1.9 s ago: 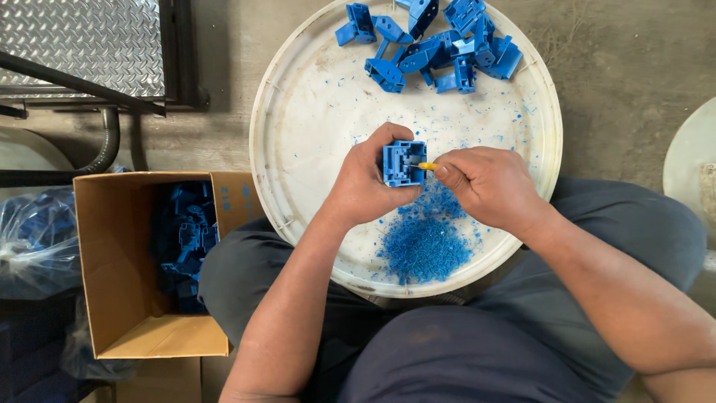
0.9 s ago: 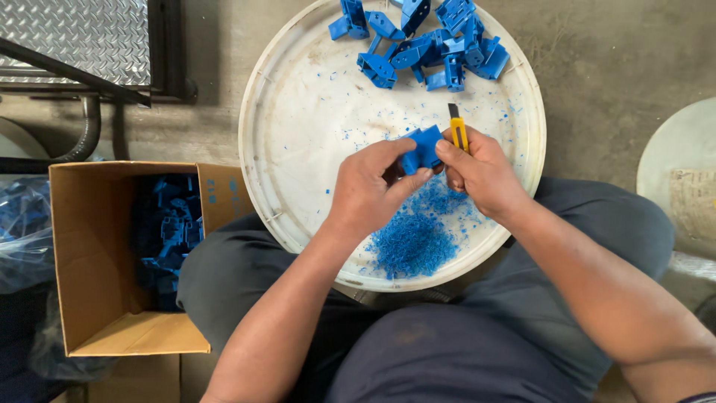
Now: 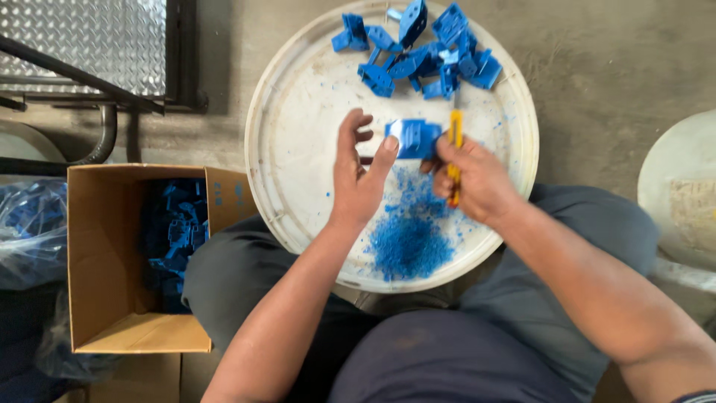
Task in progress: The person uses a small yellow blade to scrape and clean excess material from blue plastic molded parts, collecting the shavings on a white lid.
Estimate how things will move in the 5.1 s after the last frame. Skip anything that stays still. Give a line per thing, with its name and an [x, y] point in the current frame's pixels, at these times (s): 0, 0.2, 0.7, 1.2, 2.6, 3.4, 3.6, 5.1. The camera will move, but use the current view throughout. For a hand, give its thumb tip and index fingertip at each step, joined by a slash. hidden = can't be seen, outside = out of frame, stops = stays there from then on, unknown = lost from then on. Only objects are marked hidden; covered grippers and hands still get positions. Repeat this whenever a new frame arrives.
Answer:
yellow utility knife: [455, 140] [425, 157] [420, 157] [421, 174] [422, 179] [424, 168] [423, 168] [430, 150]
blue plastic molded part: [412, 139] [390, 149] [367, 162] [383, 186] [386, 190] [379, 167] [383, 169] [219, 188]
left hand: [393, 147]/[367, 115] [383, 137]/[377, 118] [371, 136]/[375, 126] [387, 148]/[395, 151] [390, 156]/[397, 161] [366, 139]/[369, 144] [388, 171]/[374, 145] [225, 171]/[206, 166]
right hand: [445, 140]/[440, 149] [418, 160]/[411, 170] [422, 163]/[409, 143] [393, 199]/[413, 174] [392, 193]/[427, 188] [391, 199]/[423, 178] [391, 201]/[424, 175] [420, 166]/[422, 145]

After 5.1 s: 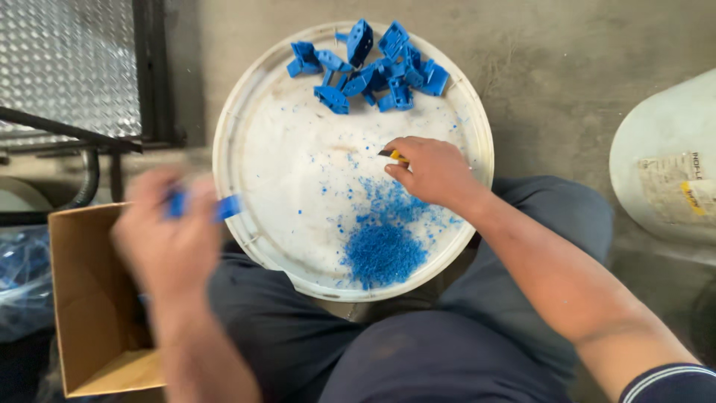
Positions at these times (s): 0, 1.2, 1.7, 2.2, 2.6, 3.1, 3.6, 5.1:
yellow utility knife: [395, 156] [335, 41] [322, 55] [352, 186] [361, 207] [353, 221] [368, 218] [374, 213]
blue plastic molded part: [303, 59] [312, 49] [302, 85] [333, 190] [339, 192] [330, 211] [339, 202] [341, 223]
left hand: [204, 190]/[187, 187] [357, 184]/[340, 168] [342, 163]/[326, 153] [328, 154]/[347, 169] [327, 175]/[338, 162] [322, 178]/[336, 171] [339, 178]/[337, 162] [356, 192]/[361, 191]
right hand: [387, 171]/[388, 152] [330, 52]/[343, 43] [317, 61]/[323, 51] [354, 195]/[352, 185] [356, 218]/[355, 208] [346, 233]/[346, 222] [360, 233]/[361, 220] [355, 255]/[373, 215]

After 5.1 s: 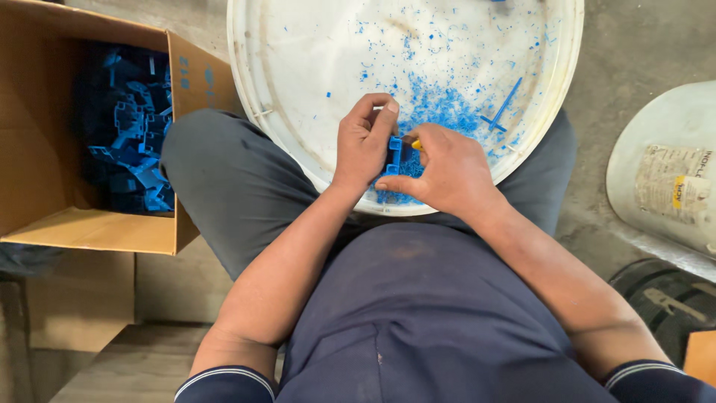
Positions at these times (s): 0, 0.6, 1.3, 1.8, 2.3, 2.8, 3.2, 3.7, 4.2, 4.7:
yellow utility knife: [416, 143] [418, 148] [416, 151] [419, 149] [419, 152] [419, 156] [416, 163] [413, 174] [416, 169] [432, 138]
blue plastic molded part: [393, 154] [394, 159] [395, 159] [396, 159] [396, 159] [397, 162] [396, 161] [398, 160] [399, 149] [404, 145]
left hand: [395, 106]/[397, 106] [396, 112]/[395, 113] [398, 112]/[390, 112] [396, 116]/[389, 112] [394, 121]/[391, 113] [395, 122]/[392, 114] [394, 122]/[391, 114] [395, 120]/[391, 114] [392, 111]/[391, 114] [392, 110]/[411, 134]
right hand: [380, 191]/[411, 145] [382, 195]/[416, 149] [382, 191]/[415, 152] [382, 193]/[420, 150] [382, 192]/[421, 152] [383, 194]/[419, 158] [383, 190]/[416, 163] [383, 189]/[420, 179] [389, 179]/[424, 178] [400, 173]/[425, 142]

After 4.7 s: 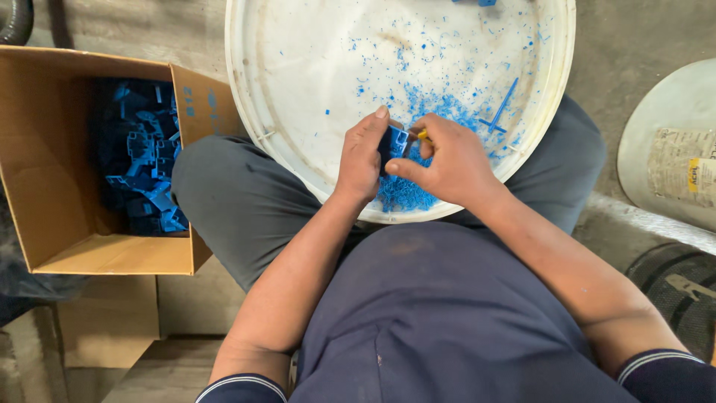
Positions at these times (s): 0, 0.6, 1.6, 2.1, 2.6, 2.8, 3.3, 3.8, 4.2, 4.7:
yellow utility knife: [422, 135] [418, 143] [425, 150] [430, 144] [420, 149] [431, 152] [449, 112] [422, 135] [420, 140] [416, 146]
blue plastic molded part: [395, 144] [395, 145] [401, 155] [406, 149] [414, 147] [413, 143] [392, 150] [396, 137] stops
left hand: [380, 111]/[401, 133] [382, 116]/[399, 136] [396, 119]/[396, 148] [405, 112]/[403, 140] [410, 110]/[397, 145] [400, 103]/[392, 136] [373, 114]/[381, 141] [378, 113]/[384, 134] [381, 112]/[385, 136] [377, 105]/[380, 133]
right hand: [393, 172]/[416, 140] [383, 173]/[421, 147] [393, 181]/[425, 151] [407, 174]/[428, 152] [410, 161]/[428, 167] [410, 162]/[427, 161] [426, 110]/[424, 116] [396, 162]/[426, 139] [399, 161]/[426, 145] [391, 160]/[418, 153]

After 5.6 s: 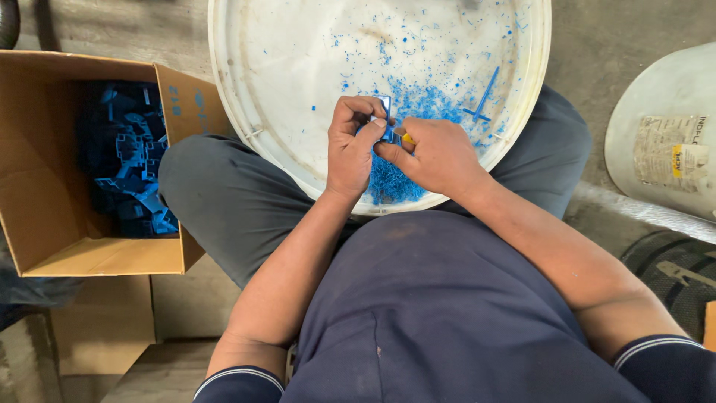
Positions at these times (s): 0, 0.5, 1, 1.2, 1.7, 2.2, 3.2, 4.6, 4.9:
blue plastic molded part: [381, 118] [381, 117] [380, 136] [381, 141] [384, 144] [384, 143] [381, 138] [383, 134] [380, 130]
left hand: [381, 124]/[370, 114] [377, 115]/[367, 112] [371, 102]/[370, 121] [379, 105]/[375, 123] [382, 110]/[377, 128] [384, 107]/[378, 127] [383, 104]/[376, 124] [382, 97]/[377, 118] [378, 93]/[373, 115]
right hand: [378, 154]/[410, 150] [381, 151]/[405, 147] [376, 183]/[404, 133] [374, 189]/[401, 131] [375, 186]/[406, 137] [376, 184]/[407, 135] [375, 175]/[405, 137] [375, 174]/[404, 142] [374, 172]/[407, 151]

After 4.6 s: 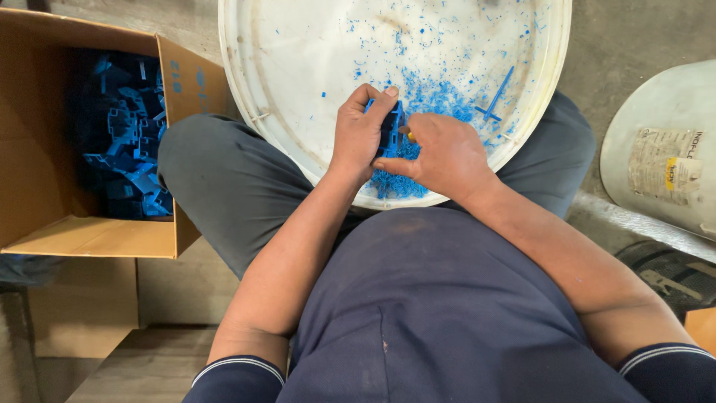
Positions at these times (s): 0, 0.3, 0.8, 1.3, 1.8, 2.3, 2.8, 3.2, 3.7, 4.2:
yellow utility knife: [411, 135] [410, 141] [414, 141] [419, 130] [419, 133] [417, 109] [422, 124] [426, 135] [416, 127] [416, 127]
blue plastic molded part: [390, 128] [389, 123] [390, 118] [389, 113] [389, 112] [387, 117] [386, 123] [389, 119] stops
left hand: [392, 89]/[385, 111] [389, 84]/[382, 107] [370, 86]/[373, 101] [360, 89]/[367, 103] [361, 90]/[370, 99] [372, 86]/[377, 93] [377, 89]/[381, 100] [372, 84]/[375, 102] stops
right hand: [381, 168]/[411, 136] [379, 165]/[414, 146] [383, 156]/[418, 149] [386, 146]/[413, 137] [392, 139]/[414, 138] [424, 102]/[429, 108] [404, 108]/[419, 106] [404, 143]/[422, 131] [387, 152]/[414, 131] [387, 152]/[416, 132]

